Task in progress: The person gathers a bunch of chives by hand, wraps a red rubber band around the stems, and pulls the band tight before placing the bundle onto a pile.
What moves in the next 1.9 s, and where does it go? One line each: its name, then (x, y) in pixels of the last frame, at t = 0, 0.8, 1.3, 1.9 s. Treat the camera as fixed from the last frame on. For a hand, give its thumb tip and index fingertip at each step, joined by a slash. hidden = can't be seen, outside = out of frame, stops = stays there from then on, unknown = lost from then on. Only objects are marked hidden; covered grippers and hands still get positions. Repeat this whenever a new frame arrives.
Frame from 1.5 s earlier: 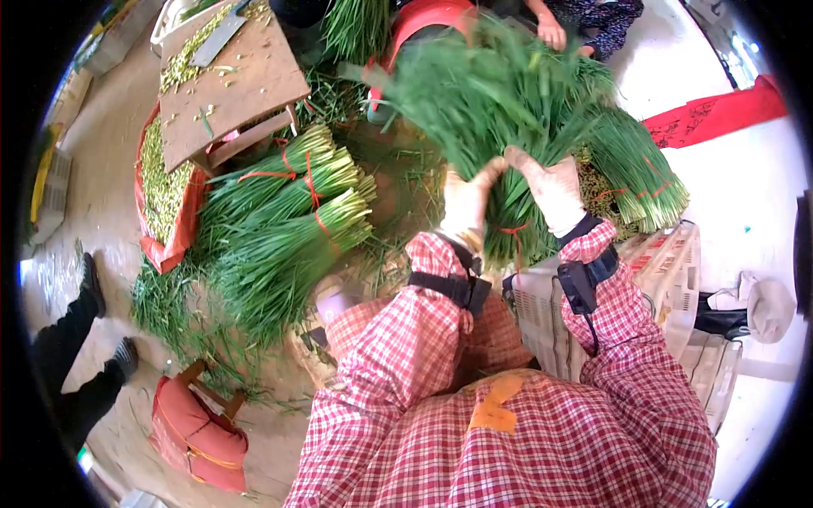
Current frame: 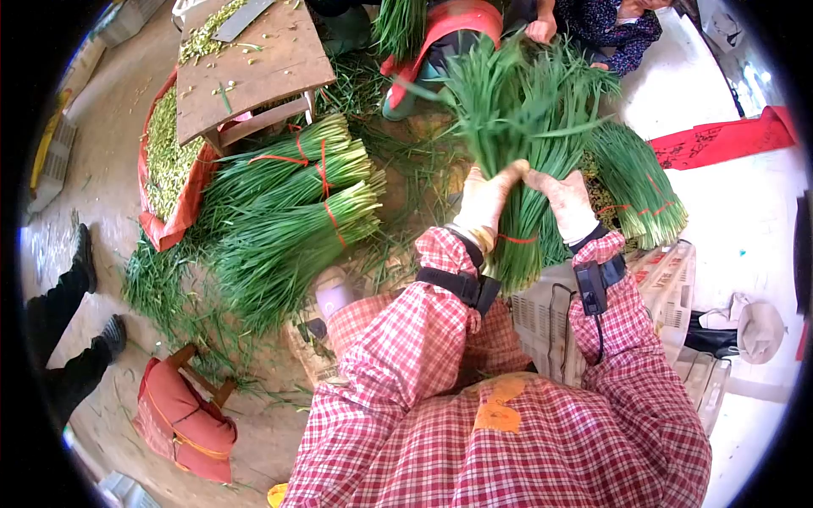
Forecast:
bunch of green chives with red band: (518, 152) (507, 136) (508, 128) (513, 137)
left hand: (514, 161)/(510, 156) (502, 168)/(491, 153) (509, 167)/(498, 148) (502, 168)/(503, 161)
right hand: (532, 175)/(531, 163) (639, 108)/(636, 92) (592, 127)/(581, 103) (632, 124)/(631, 94)

